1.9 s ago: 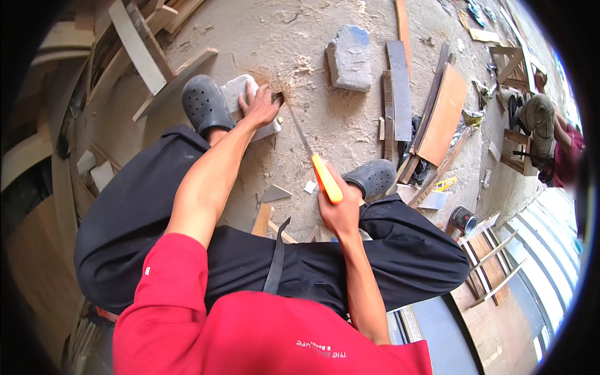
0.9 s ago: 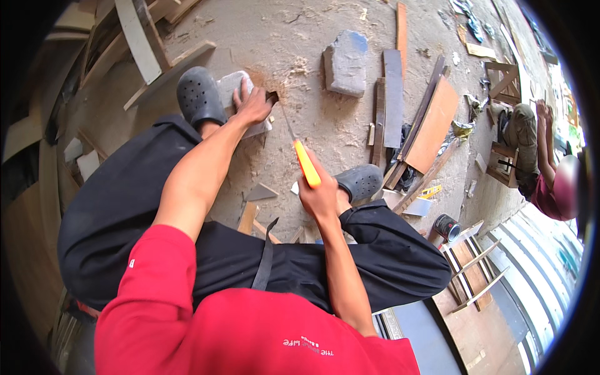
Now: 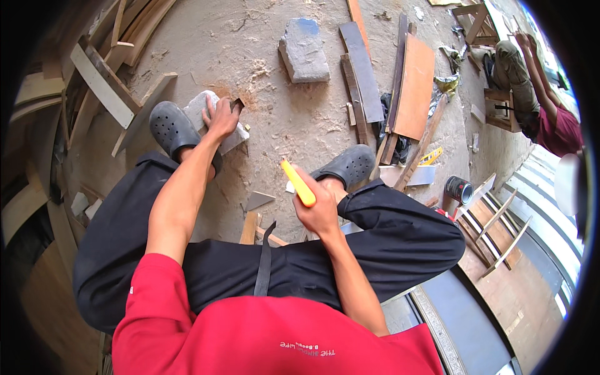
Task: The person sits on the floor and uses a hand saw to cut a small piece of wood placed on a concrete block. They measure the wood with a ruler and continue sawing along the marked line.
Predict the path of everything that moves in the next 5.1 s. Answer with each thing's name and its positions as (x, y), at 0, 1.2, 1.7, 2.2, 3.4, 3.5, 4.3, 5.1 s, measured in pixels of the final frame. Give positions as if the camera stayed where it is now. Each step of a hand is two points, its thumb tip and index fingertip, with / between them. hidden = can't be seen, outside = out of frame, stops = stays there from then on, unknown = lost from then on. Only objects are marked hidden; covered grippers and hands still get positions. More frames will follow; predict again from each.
hand saw with yellow handle: (280, 159) (299, 150) (292, 149) (283, 153) (260, 135) (265, 142) (270, 145) (278, 155)
right hand: (294, 191)/(294, 164) (309, 187)/(314, 157) (304, 186)/(307, 156) (296, 189)/(298, 160) (279, 176)/(275, 143) (283, 181)/(280, 149) (288, 178)/(286, 146) (296, 191)/(294, 162)

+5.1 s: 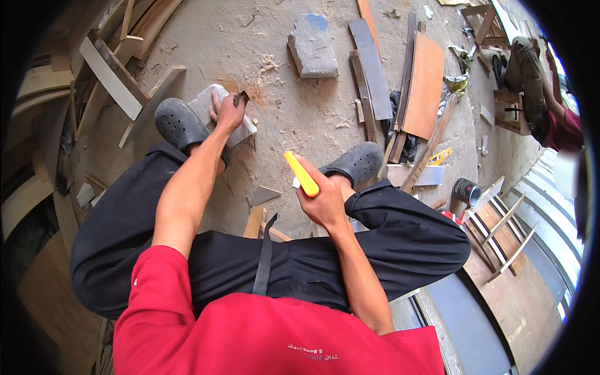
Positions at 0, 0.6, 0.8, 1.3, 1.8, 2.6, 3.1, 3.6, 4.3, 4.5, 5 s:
hand saw with yellow handle: (284, 151) (276, 140) (277, 146) (266, 116) (279, 145) (287, 140) (272, 144) (273, 146) (282, 154) (277, 152) (273, 135)
right hand: (301, 188)/(300, 158) (291, 174)/(292, 147) (291, 177)/(292, 150) (287, 152)/(285, 126) (291, 167)/(288, 141) (301, 177)/(300, 149) (286, 177)/(285, 146) (286, 184)/(289, 152) (292, 185)/(292, 156) (294, 187)/(292, 159) (292, 181)/(290, 151)

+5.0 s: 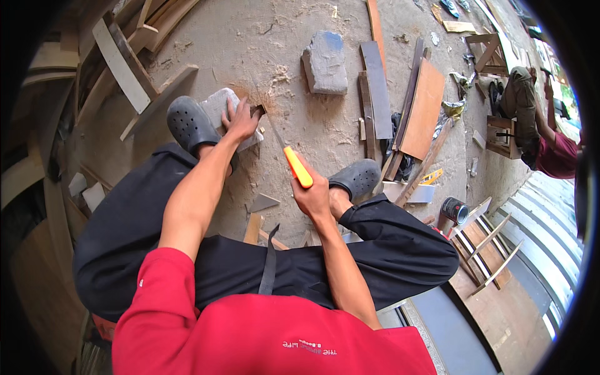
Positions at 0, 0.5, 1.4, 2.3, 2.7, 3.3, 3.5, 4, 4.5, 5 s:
hand saw with yellow handle: (284, 146) (288, 156) (281, 148) (284, 140) (294, 160) (292, 156) (288, 134) (287, 147) (308, 174) (324, 162)
left hand: (259, 115)/(248, 105) (259, 117)/(249, 108) (253, 121)/(239, 106) (257, 123)/(243, 109) (259, 124)/(244, 110) (258, 126)/(247, 109) (258, 128)/(248, 110) (257, 127)/(247, 111) (257, 126)/(246, 110) (266, 118)/(256, 106)
right hand: (297, 192)/(299, 164) (297, 188)/(299, 160) (288, 187)/(292, 160) (295, 177)/(295, 152) (305, 188)/(306, 166) (305, 183)/(305, 162) (303, 167)/(303, 148) (301, 176)/(301, 153) (320, 204)/(321, 185) (330, 196)/(337, 174)

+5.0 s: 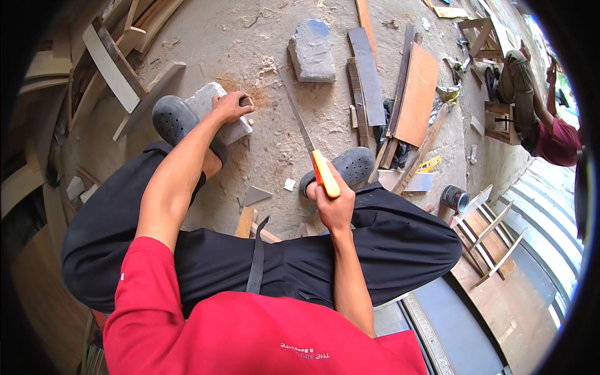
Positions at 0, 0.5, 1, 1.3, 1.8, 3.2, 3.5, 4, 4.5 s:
hand saw with yellow handle: (312, 149) (299, 145) (295, 144) (300, 142) (282, 144) (285, 156) (284, 150) (282, 149) (287, 145)
small dark wood piece: (246, 102) (240, 99) (242, 102) (244, 95) (237, 101) stops
left hand: (255, 109)/(245, 98) (251, 105)/(241, 96) (252, 106)/(240, 98) (252, 98)/(242, 98) (241, 99)/(237, 99) (233, 107)/(231, 107) stops
right hand: (320, 184)/(327, 160) (306, 181)/(314, 154) (302, 179)/(309, 152) (305, 177)/(313, 150) (292, 182)/(297, 153) (301, 190)/(301, 163) (300, 186)/(301, 157) (295, 182)/(297, 154) (301, 178)/(301, 149)

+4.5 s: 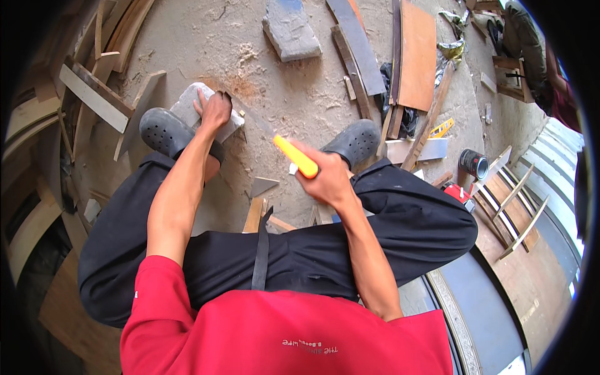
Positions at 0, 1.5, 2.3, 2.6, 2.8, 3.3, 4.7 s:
hand saw with yellow handle: (274, 136) (260, 130) (266, 132) (255, 128) (257, 126) (264, 131) (258, 123)
right hand: (295, 168)/(289, 138) (284, 166)/(278, 136) (287, 168)/(282, 139) (281, 162)/(274, 134) (282, 167)/(276, 139) (286, 165)/(280, 135) (277, 154)/(272, 126)

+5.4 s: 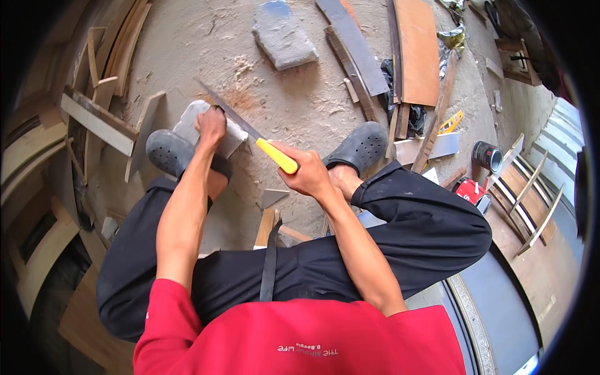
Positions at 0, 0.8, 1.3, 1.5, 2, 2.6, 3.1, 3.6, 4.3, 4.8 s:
hand saw with yellow handle: (256, 138) (255, 135) (284, 125) (281, 128) (287, 133) (272, 144) (255, 148) (249, 144) (264, 144) (266, 142)
left hand: (223, 110)/(223, 116) (221, 113)/(223, 115) (222, 103)/(216, 101) (225, 100)/(218, 94) (226, 83)/(215, 95) (235, 113)/(225, 101) (228, 110)/(217, 102) (226, 109)/(217, 107) (234, 112)/(221, 101) (228, 105)/(224, 102)
right hand: (283, 166)/(274, 139) (281, 165)/(273, 138) (306, 160)/(302, 129) (302, 164)/(300, 133) (307, 169)/(305, 138) (292, 176)/(290, 148) (275, 184)/(271, 155) (269, 179)/(263, 147) (286, 176)/(282, 148) (287, 172)/(284, 146)

